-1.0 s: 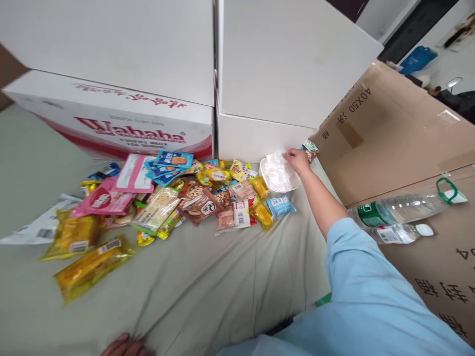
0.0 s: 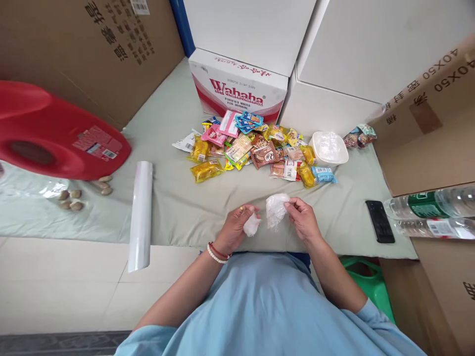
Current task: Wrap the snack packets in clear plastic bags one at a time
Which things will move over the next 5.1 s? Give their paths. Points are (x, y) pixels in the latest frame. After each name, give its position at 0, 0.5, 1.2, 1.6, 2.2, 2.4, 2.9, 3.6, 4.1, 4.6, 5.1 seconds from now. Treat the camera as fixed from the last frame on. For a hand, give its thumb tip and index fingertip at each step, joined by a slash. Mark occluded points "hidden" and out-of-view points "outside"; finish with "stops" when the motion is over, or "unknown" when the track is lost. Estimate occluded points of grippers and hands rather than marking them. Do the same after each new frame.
clear plastic bag: (252, 224) (262, 219) (214, 238) (238, 226) (263, 234) (267, 228) (273, 228) (274, 220) (270, 212) (279, 232) (267, 212)
bunch of folded clear plastic bags: (276, 209) (270, 223) (327, 143) stops
left hand: (257, 210)/(258, 211) (268, 214)/(271, 206) (211, 236)/(208, 233) (233, 226)/(236, 217) (248, 215)/(256, 210) (265, 225)/(261, 220) (270, 226)/(267, 228) (258, 222)/(253, 226) (250, 213)/(248, 218) (254, 208)/(260, 214) (260, 209)/(251, 214)
right hand: (284, 203)/(284, 205) (263, 223)/(263, 217) (325, 145)/(325, 143) (315, 169)/(314, 165) (266, 218)/(262, 217) (266, 218)/(264, 218) (276, 215)/(273, 214) (293, 209)/(293, 210) (285, 211)/(279, 207) (286, 210)/(288, 212) (286, 208)/(282, 201)

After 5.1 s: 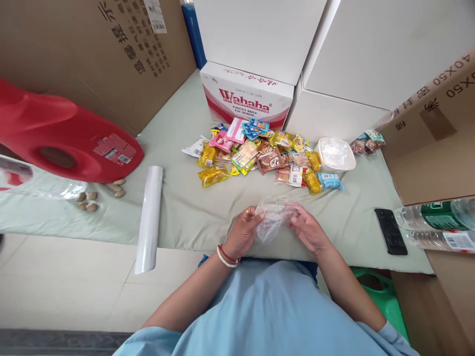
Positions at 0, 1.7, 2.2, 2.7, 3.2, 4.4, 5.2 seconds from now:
clear plastic bag: (272, 220) (269, 229) (277, 218) (276, 203) (235, 228) (243, 235) (257, 217)
right hand: (292, 216)/(288, 209) (285, 216)/(284, 215) (305, 213)/(305, 212) (316, 209)/(315, 207) (281, 250)/(268, 251) (258, 217)/(260, 219) (282, 214)/(281, 219)

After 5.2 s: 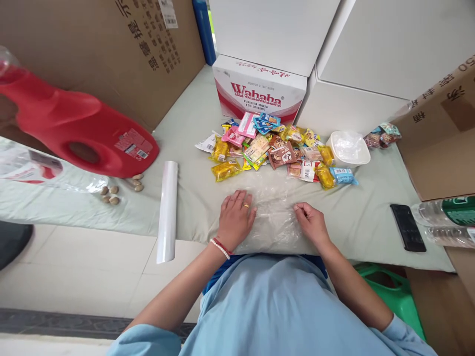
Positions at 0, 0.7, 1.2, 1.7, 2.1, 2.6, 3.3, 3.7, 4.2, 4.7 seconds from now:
green-edged cracker packet: (256, 149) (256, 149) (256, 149) (256, 149) (258, 151) (260, 212) (261, 209) (266, 209) (266, 209) hidden
green-edged cracker packet: hidden hidden hidden hidden hidden (257, 140) (257, 140) (253, 144) (268, 169) (262, 209)
right hand: (296, 207)/(294, 212) (295, 180)/(287, 175) unknown

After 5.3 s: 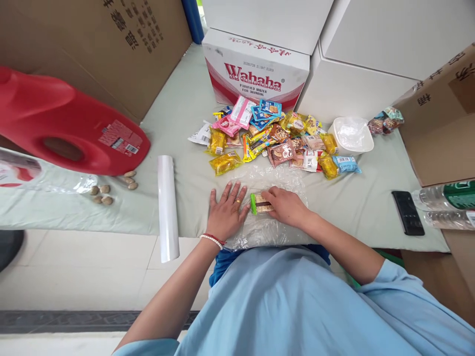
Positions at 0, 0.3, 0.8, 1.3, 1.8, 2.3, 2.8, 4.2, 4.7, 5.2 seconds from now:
clear plastic bag: (267, 208) (268, 208) (272, 205) (270, 195) (272, 199) (271, 199) (270, 198) (285, 199) (282, 197) (272, 196)
green-edged cracker packet: (264, 204) (270, 202) (270, 202) (270, 202) (270, 202) (270, 202) (270, 202) (279, 198) (278, 197) (270, 196)
left hand: (248, 205)/(248, 187) (238, 217)/(245, 203) (232, 224)/(233, 226) (213, 190)/(210, 187) (251, 196)/(243, 180) (243, 185)/(241, 191) (243, 185)/(240, 183) (268, 201)/(274, 197) (281, 214)/(279, 193) (262, 202)/(269, 194)
right hand: (270, 211)/(263, 197) (280, 234)/(273, 212) (301, 223)/(293, 224) (297, 184)/(294, 182) (268, 179)/(259, 169) (264, 182)/(257, 179) (257, 181)/(252, 168) (288, 225)/(280, 224) (293, 193)/(293, 193) (276, 192)/(274, 195)

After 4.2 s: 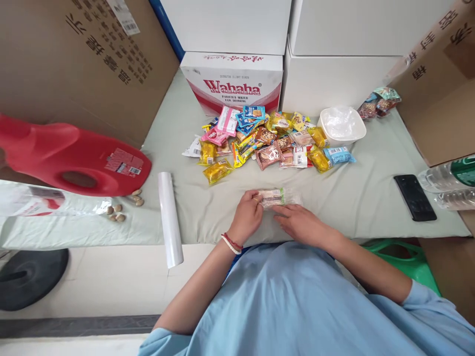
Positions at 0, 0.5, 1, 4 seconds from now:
clear plastic bag: (273, 199) (270, 197) (260, 198) (382, 109)
green-edged cracker packet: (270, 198) (269, 197) (260, 198) (382, 109)
left hand: (259, 202)/(266, 197) (275, 214)/(271, 193) (253, 204)/(259, 196) unknown
right hand: (281, 223)/(275, 223) (285, 191)/(285, 192) (267, 193)/(267, 195) (343, 113)/(343, 114)

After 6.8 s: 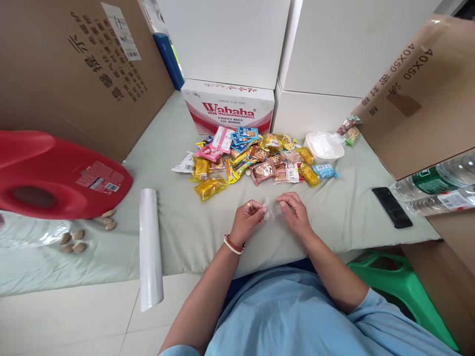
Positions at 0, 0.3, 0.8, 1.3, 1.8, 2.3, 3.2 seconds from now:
clear plastic bag: (269, 211) (275, 207) (270, 203) (262, 206) (273, 209) (269, 219) (282, 213)
left hand: (268, 208)/(263, 211) (265, 208)/(261, 210) (256, 199)/(253, 202) (263, 204)/(259, 208) (261, 210)/(256, 211) (260, 202)/(256, 202) (250, 211)/(241, 213)
right hand: (277, 203)/(273, 202) (286, 200)/(287, 203) (284, 205)/(285, 197) (263, 214)/(265, 211) (286, 197)/(287, 200) (282, 203)/(279, 204) (309, 200)/(309, 203)

